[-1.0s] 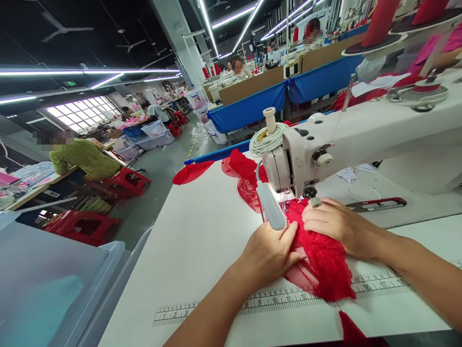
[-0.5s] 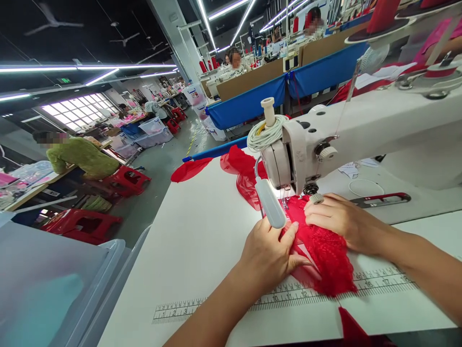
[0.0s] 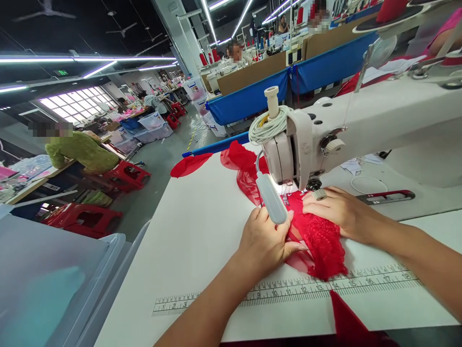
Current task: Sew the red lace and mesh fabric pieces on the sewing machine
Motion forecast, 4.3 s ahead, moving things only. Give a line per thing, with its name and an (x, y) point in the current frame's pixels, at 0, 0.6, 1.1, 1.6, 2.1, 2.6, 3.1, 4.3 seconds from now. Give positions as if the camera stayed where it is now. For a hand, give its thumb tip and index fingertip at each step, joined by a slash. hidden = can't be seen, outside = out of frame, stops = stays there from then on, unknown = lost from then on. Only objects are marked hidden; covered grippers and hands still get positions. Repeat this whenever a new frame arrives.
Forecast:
red lace and mesh piece: (315, 239) (312, 234) (307, 221) (307, 218) (306, 226) (306, 208) (310, 204) (307, 227)
left hand: (310, 250)/(292, 213) (315, 270)/(296, 251) (296, 237)/(295, 253) (309, 240)/(296, 259) (283, 240)/(292, 246) unknown
right hand: (320, 213)/(303, 217) (340, 214)/(307, 211) (328, 204)/(317, 205) (339, 216)/(320, 214) (328, 228)/(315, 232) (315, 208)/(313, 208) (332, 199)/(325, 198) (321, 219)/(312, 231)

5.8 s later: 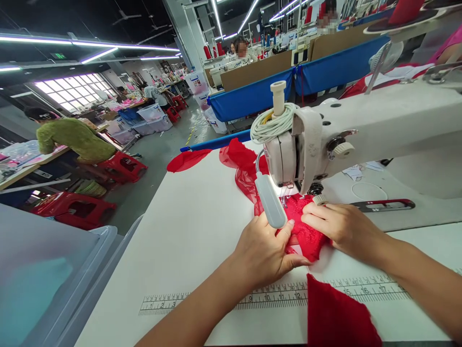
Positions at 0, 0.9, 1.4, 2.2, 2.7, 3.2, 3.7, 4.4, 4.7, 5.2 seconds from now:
red lace and mesh piece: (303, 227) (302, 228) (301, 223) (302, 216) (305, 213) (292, 212) (290, 212) (302, 207) (300, 214) (303, 227)
left hand: (316, 267)/(291, 224) (315, 270)/(289, 222) (311, 257)/(288, 218) (273, 216)/(278, 227) (297, 222)/(284, 225) (278, 210)/(287, 210) (280, 209)/(287, 215) (292, 220)/(280, 224) (284, 220)/(282, 232) (277, 232)/(290, 223)
right hand: (314, 219)/(313, 230) (324, 217)/(309, 224) (323, 224)/(303, 220) (303, 224)/(301, 223) (307, 219)/(300, 219) (308, 211)/(293, 198) (308, 221)/(293, 196) (311, 204)/(306, 213) (315, 215)/(300, 215) (322, 226)/(308, 237)

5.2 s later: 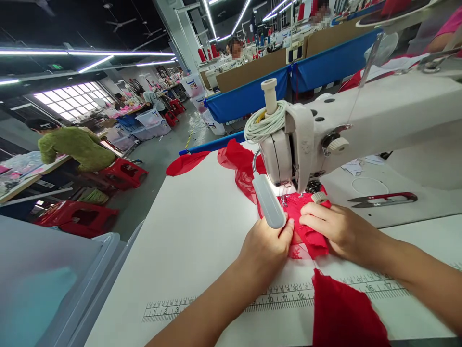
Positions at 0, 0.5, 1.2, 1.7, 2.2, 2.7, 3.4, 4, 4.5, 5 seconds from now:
red lace and mesh piece: (304, 226) (305, 226) (303, 224) (300, 222) (300, 220) (301, 218) (301, 213) (294, 206) (294, 206) (298, 211)
leaf-shaped red fabric piece: (344, 312) (344, 312) (344, 312) (344, 312) (344, 312) (344, 312) (344, 312) (344, 312) (331, 293) (335, 303)
left hand: (278, 232)/(290, 222) (327, 282)/(293, 227) (315, 270)/(292, 222) (317, 268)/(289, 222) (319, 279)/(292, 223) (316, 271)/(289, 219) (283, 227)/(294, 231) (292, 223)/(292, 225) (288, 228)/(300, 227) (286, 233)/(291, 243)
right hand: (323, 224)/(309, 236) (324, 225)/(302, 220) (327, 227)/(302, 221) (323, 218)/(299, 216) (328, 217)/(302, 214) (326, 215)/(303, 215) (326, 218)/(313, 225) (303, 216)/(308, 225) (305, 218)/(301, 226) unknown

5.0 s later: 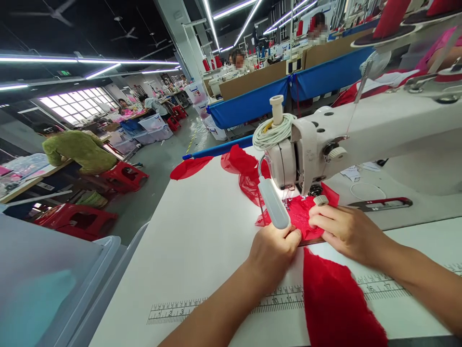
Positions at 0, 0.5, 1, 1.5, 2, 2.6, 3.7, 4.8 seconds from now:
red lace and mesh piece: (300, 214) (300, 215) (300, 215) (298, 209) (297, 206) (298, 206) (296, 202) (291, 197)
leaf-shaped red fabric piece: (336, 301) (336, 301) (338, 299) (338, 299) (333, 292) (334, 292) (327, 290) (325, 284)
left hand: (289, 235)/(294, 245) (340, 292)/(305, 242) (337, 280)/(301, 237) (331, 268)/(295, 228) (333, 273)/(297, 222) (337, 273)/(300, 229) (334, 268)/(298, 225) (314, 250)/(293, 215)

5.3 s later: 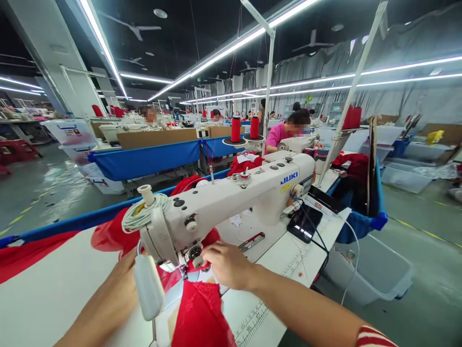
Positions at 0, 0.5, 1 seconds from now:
red lace and mesh piece: (166, 265) (147, 262) (151, 260)
right hand: (207, 271)/(200, 268) (214, 264)/(202, 272) (208, 259)/(210, 263)

